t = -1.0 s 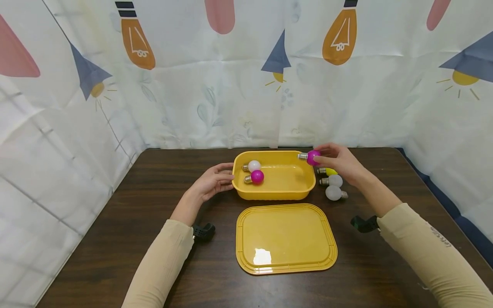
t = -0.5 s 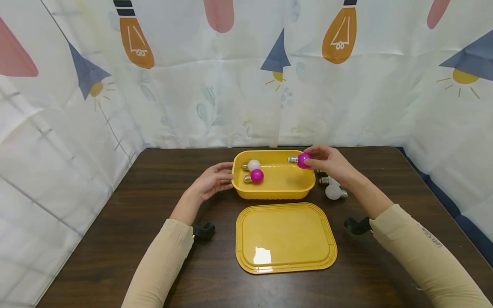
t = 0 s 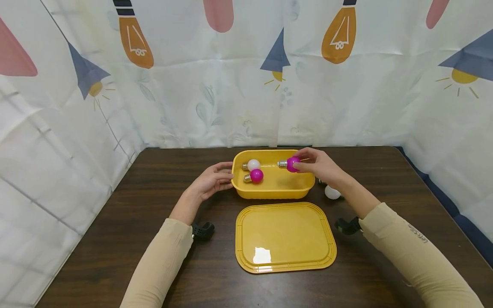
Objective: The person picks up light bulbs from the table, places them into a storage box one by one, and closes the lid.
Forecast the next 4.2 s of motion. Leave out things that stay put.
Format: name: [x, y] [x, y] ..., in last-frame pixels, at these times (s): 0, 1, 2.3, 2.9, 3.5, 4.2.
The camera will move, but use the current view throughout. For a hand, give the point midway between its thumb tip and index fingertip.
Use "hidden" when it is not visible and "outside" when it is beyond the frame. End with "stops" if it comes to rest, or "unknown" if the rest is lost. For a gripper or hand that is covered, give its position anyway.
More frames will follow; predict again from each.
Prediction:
magenta light bulb: [292, 164] [275, 173] [264, 179] [261, 183] [258, 185] [259, 187]
right hand: [287, 162] [269, 171] [258, 178] [254, 183] [253, 184] [259, 177]

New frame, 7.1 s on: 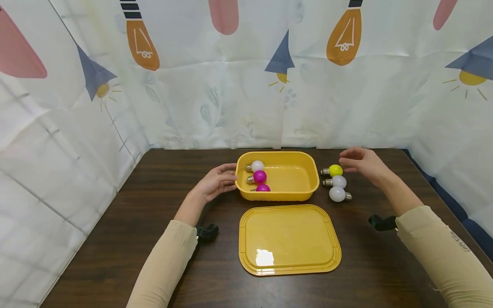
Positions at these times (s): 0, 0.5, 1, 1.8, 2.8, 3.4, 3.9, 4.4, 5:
yellow light bulb: [334, 171] [334, 171] [334, 171] [333, 170] [335, 166] [336, 161] [336, 160] [331, 159] [322, 158]
right hand: [335, 158] [334, 163] [330, 164] [328, 167] [329, 163] [330, 159] [329, 158] [325, 156] [315, 155]

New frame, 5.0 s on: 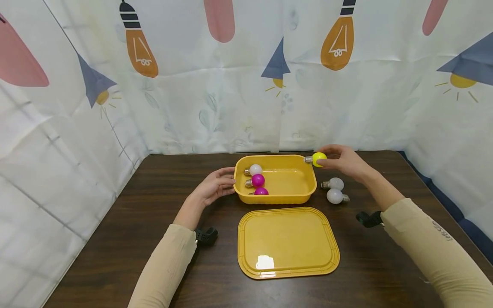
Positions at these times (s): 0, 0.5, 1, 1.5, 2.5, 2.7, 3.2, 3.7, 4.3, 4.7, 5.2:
yellow light bulb: [317, 160] [307, 160] [298, 161] [291, 163] [280, 167] [279, 168] [275, 170] [274, 173] stops
right hand: [312, 158] [300, 158] [292, 160] [284, 162] [273, 165] [272, 166] [267, 169] [266, 171] [267, 171] [270, 169] [282, 157]

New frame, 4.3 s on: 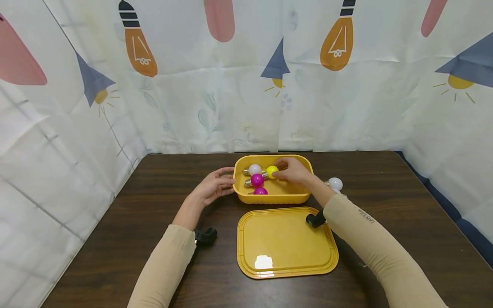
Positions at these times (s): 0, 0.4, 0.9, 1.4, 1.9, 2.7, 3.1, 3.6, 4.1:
right hand: [266, 171] [270, 169] [281, 157] [305, 157] [317, 159] [332, 168] [332, 172] [331, 177] [329, 181]

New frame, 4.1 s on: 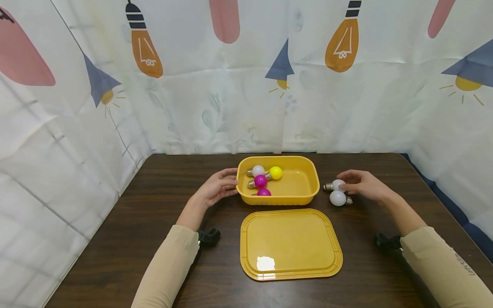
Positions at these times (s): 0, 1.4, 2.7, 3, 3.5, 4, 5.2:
white light bulb: [337, 186] [340, 182] [340, 168] [337, 166] [329, 163] [319, 161] [294, 170]
right hand: [333, 183] [335, 180] [336, 165] [333, 162] [325, 160] [315, 158] [288, 168]

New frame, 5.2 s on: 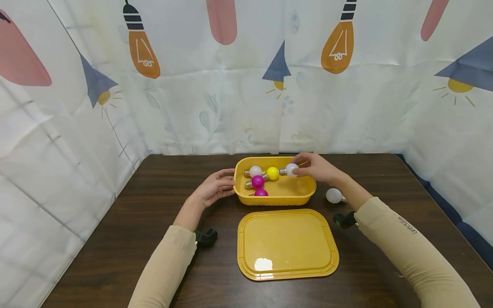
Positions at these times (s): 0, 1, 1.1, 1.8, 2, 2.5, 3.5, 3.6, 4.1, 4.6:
white light bulb: [290, 170] [281, 176] [280, 177] [277, 180] stops
right hand: [285, 168] [274, 174] [273, 175] [269, 179] [269, 179] [269, 178] [281, 169] [282, 168] [290, 165] [297, 167]

